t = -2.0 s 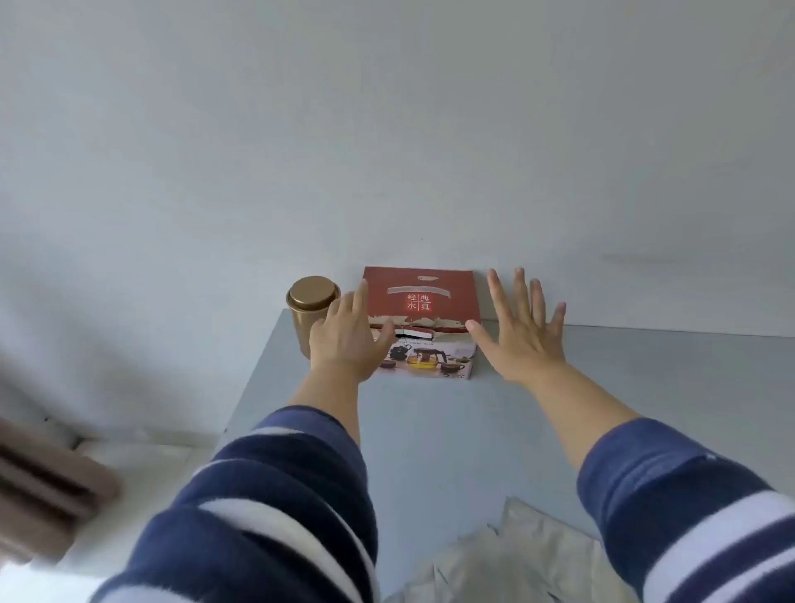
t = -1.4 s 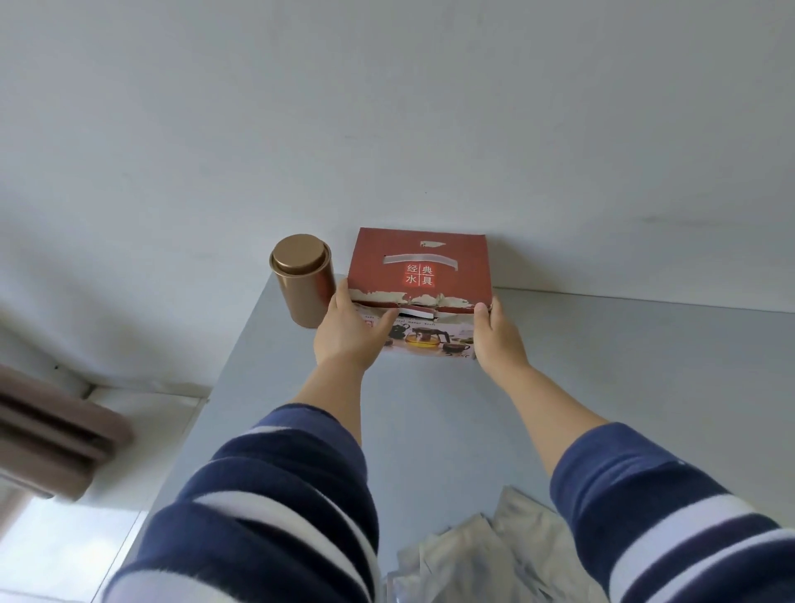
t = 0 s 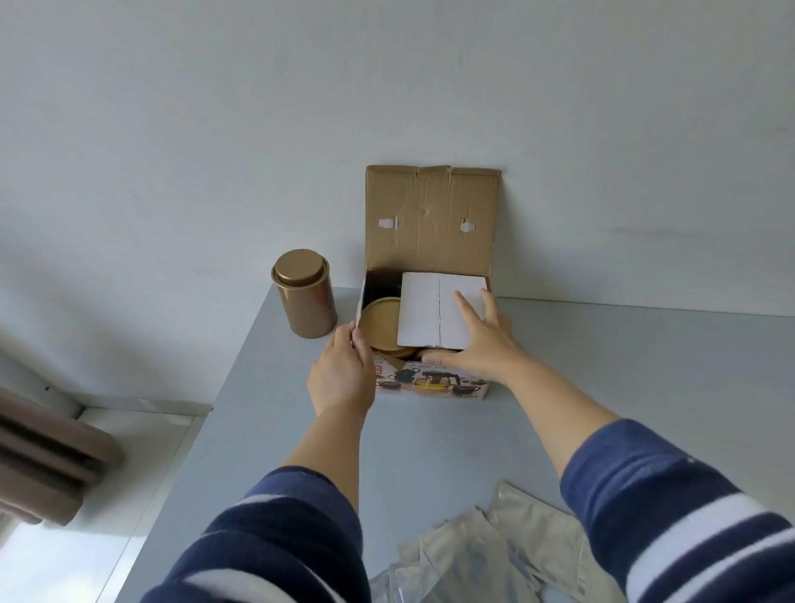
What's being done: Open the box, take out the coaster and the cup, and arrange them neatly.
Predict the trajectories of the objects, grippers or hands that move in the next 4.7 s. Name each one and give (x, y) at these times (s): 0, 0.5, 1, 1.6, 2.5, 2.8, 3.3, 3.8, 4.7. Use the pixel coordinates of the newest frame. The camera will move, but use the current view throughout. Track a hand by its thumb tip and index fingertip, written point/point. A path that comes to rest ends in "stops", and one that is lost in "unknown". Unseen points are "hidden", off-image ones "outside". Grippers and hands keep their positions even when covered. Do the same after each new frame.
round wooden coaster: (384, 323) (384, 323) (384, 323) (395, 320) (392, 317) (393, 312) (430, 284) (609, 324) (602, 321)
round wooden coaster: hidden (392, 333) (392, 333) (397, 329) (393, 326) (395, 320) (432, 291) (609, 329) (604, 327)
round wooden coaster: hidden (438, 356) (438, 356) (430, 344) (432, 352) (434, 346) (539, 317) (705, 340) (693, 322)
round wooden coaster: hidden (438, 351) (438, 351) (436, 350) (433, 347) (432, 341) (527, 324) (683, 345) (676, 330)
left hand: (353, 330)/(355, 334) (352, 337)/(347, 330) (360, 323)/(355, 297) (407, 353)/(390, 288) (406, 351)/(385, 289) (407, 347)/(383, 280) (449, 319)/(418, 247) (628, 360)/(590, 296) (615, 345)/(569, 293)
right hand: (424, 353)/(459, 291) (528, 333)/(509, 354) (459, 332)/(446, 338) (449, 347)/(427, 347) (432, 357)/(433, 348) (453, 346)/(433, 327) (546, 327)/(558, 303) (714, 351)/(704, 332) (654, 335)/(700, 317)

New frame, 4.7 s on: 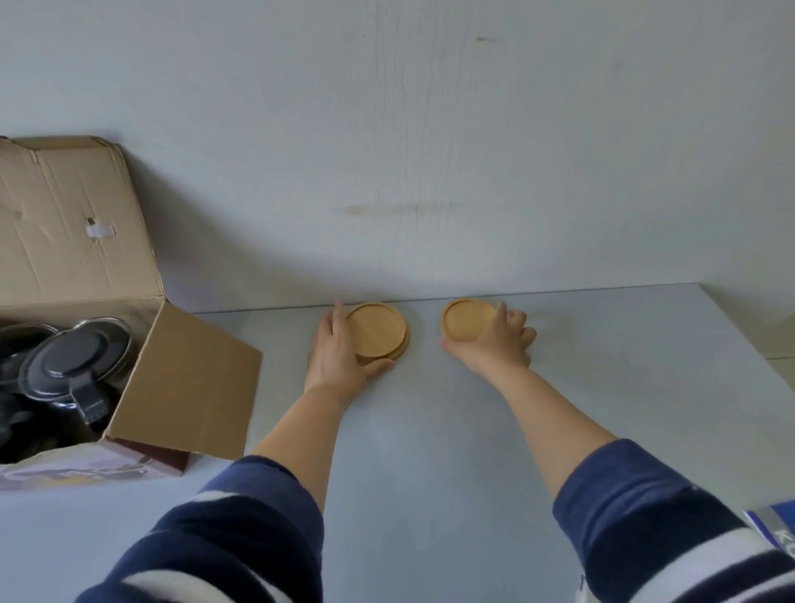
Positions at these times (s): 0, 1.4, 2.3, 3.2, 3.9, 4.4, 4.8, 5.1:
round wooden coaster: (374, 329) (395, 430) (384, 431) stops
round wooden coaster: (470, 321) (509, 418) hidden (502, 418) stops
glass cup with black handle: outside outside outside outside (218, 306) (369, 313) (377, 315) (374, 317)
glass cup with black handle: (22, 348) (22, 348) (22, 348) outside (350, 261) (486, 310) (480, 309) (475, 312)
left hand: (391, 359)/(335, 298) (425, 453)/(342, 395) outside (2, 441)/outside (246, 333)/(194, 277) (391, 328)/(343, 295) (399, 327)/(348, 296) (363, 327)/(306, 279)
right hand: (441, 339)/(502, 306) (479, 453)/(551, 399) (24, 375)/(73, 320) outside/(52, 337) (310, 270)/(382, 254) (461, 312)/(510, 304) (449, 309)/(502, 307) (445, 321)/(509, 297)

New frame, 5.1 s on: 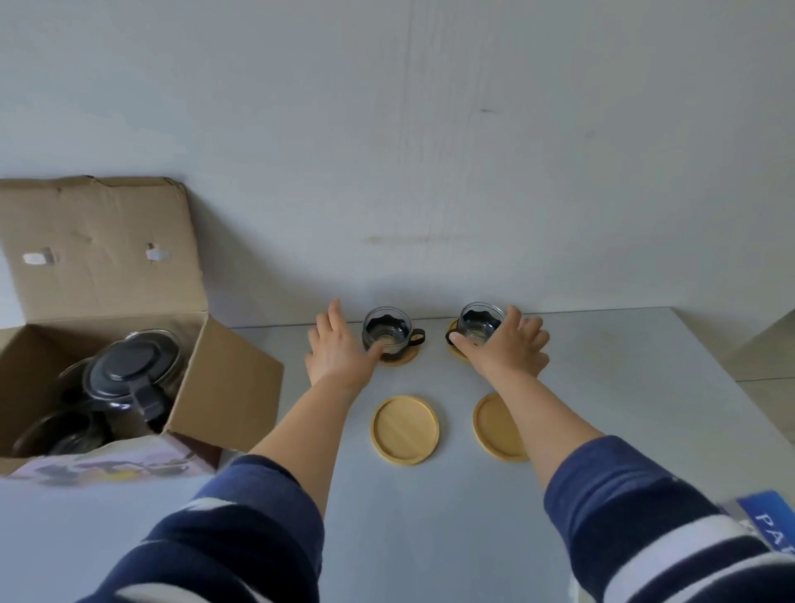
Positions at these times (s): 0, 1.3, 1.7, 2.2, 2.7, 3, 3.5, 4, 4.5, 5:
glass cup with black handle: (60, 435) (53, 422) (7, 400) (124, 328) (150, 326) (159, 328) (180, 330) (446, 367) (533, 424) (514, 415)
glass cup with black handle: (75, 383) (75, 383) (79, 383) (85, 383) (90, 383) (80, 379) (10, 334) (335, 368) (416, 417) (407, 413)
left hand: (381, 339)/(331, 296) outside outside (79, 388)/(74, 355) (87, 391)/(84, 354) (84, 399)/(69, 342) (37, 369)/outside (347, 406)/(313, 331) (430, 448)/(399, 388) (422, 445)/(395, 385)
right hand: (453, 334)/(508, 314) (56, 429)/(33, 410) (15, 428)/outside (96, 369)/(141, 287) (104, 341)/(142, 300) (99, 331)/(149, 299) (157, 379)/(182, 293) (414, 395)/(463, 339) (504, 442)/(545, 405) (482, 434)/(535, 396)

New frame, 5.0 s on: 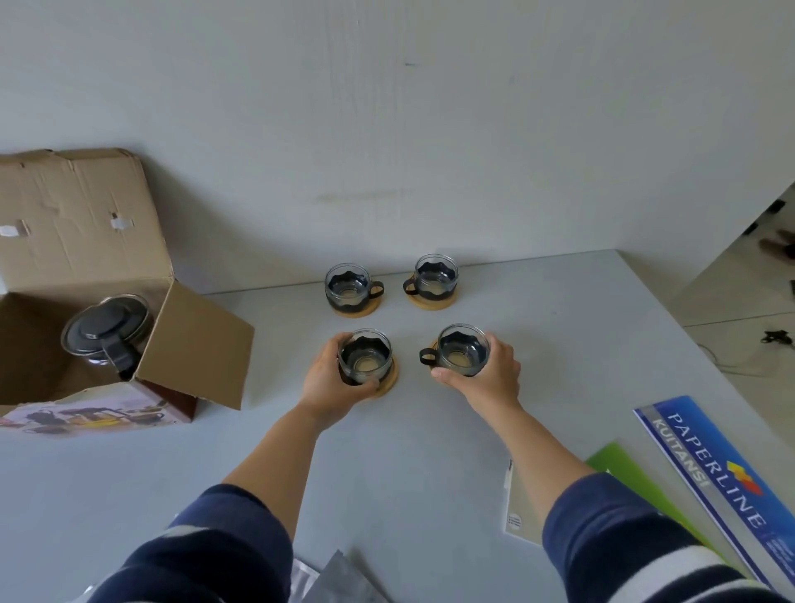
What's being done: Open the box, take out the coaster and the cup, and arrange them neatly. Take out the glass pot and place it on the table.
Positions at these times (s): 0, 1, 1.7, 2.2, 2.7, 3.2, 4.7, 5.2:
red cardboard tea set box: (89, 342) (89, 342) (89, 342) (89, 342) (89, 342) (85, 352) (77, 398) (32, 416)
glass teapot with black lid: (108, 336) (108, 336) (108, 336) (108, 336) (110, 335) (103, 322) (269, 310) (278, 311)
left hand: (379, 383)/(354, 334) (344, 424)/(301, 356) (345, 423)/(301, 355) (276, 374)/(282, 335) (39, 367)/outside (53, 367)/outside outside outside
right hand: (432, 369)/(483, 335) (342, 296)/(316, 275) (331, 254)/(378, 255) (298, 281)/(307, 291) (102, 346)/(134, 334) (82, 323)/(130, 321) (232, 381)/(260, 377) (161, 435)/(176, 428)

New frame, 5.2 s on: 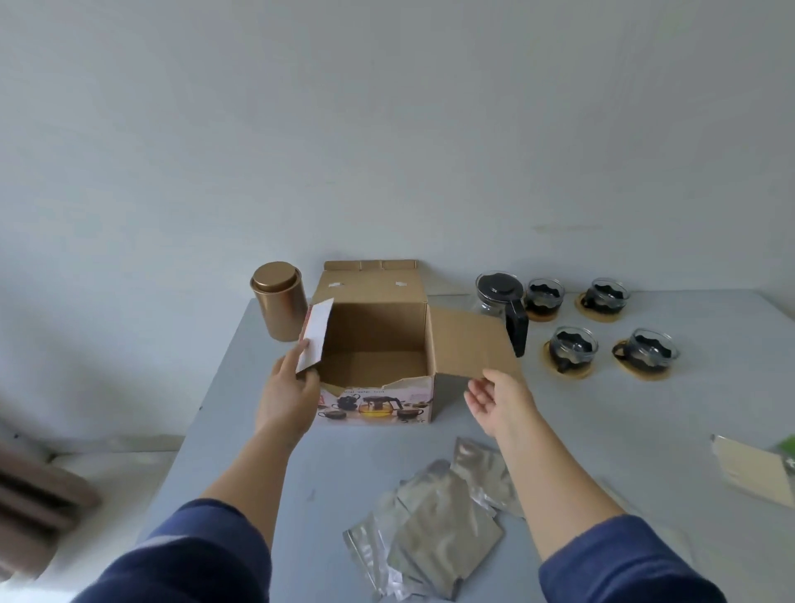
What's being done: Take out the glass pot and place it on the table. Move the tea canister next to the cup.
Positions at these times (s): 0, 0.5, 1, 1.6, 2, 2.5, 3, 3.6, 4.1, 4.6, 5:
red cardboard tea set box: (373, 354) (365, 355) (377, 358) (378, 306) (381, 297) stops
gold tea canister: (281, 301) (281, 301) (281, 301) (281, 301) (281, 301) (281, 301) (277, 300) (275, 320) (489, 306) (700, 276) (683, 278)
left hand: (305, 368)/(305, 337) (315, 369)/(303, 338) (317, 366)/(304, 339) (340, 302)/(331, 288) (331, 360)/(309, 331) (289, 413)/(258, 387) (284, 412)/(261, 385) (285, 414)/(261, 387) (420, 403)/(404, 372) (565, 396)/(518, 363) (559, 378)/(521, 354)
right hand: (476, 372)/(476, 372) (367, 362)/(382, 354) (420, 282)/(429, 284) (418, 309)/(421, 285) (397, 326)/(399, 288) (296, 343)/(314, 302) (275, 336)/(310, 291) (257, 352)/(294, 307) (459, 340)/(501, 300) (667, 299)/(709, 274) (655, 295)/(691, 277)

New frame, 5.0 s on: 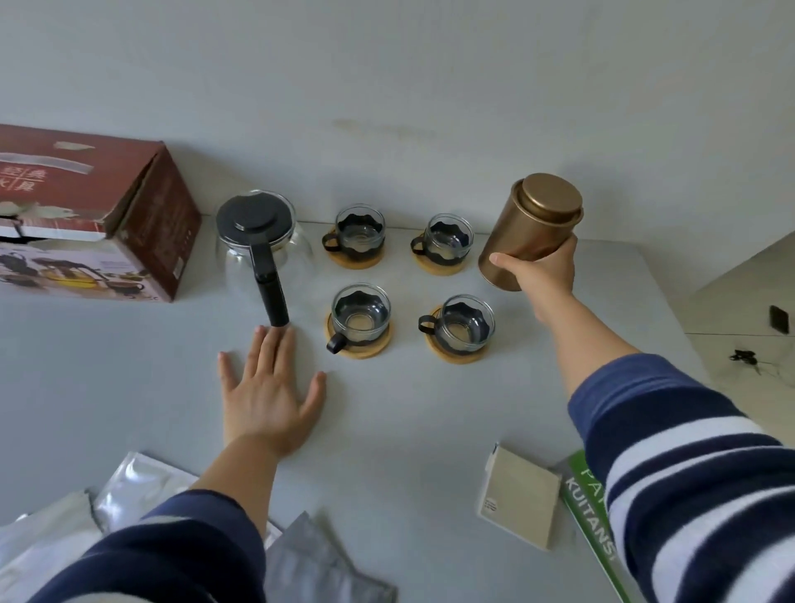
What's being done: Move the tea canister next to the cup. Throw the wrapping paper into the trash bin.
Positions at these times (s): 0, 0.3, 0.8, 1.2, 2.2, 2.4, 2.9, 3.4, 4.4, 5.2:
bunch of silver foil wrappers: (168, 528) (168, 528) (168, 528) (168, 528) (180, 545) (188, 540) (179, 533) (181, 547) outside outside
left hand: (319, 367)/(288, 324) (318, 366)/(289, 326) (318, 370)/(288, 329) (305, 383)/(284, 337) outside/(50, 519) outside/(75, 513) outside/(98, 502) outside/(84, 589) outside outside
right hand: (490, 253)/(548, 231) (484, 247)/(538, 225) (490, 264)/(558, 238) (489, 322)/(520, 282) outside/(262, 511) outside/(259, 520) (171, 493)/(232, 474) (198, 531)/(197, 532) outside outside

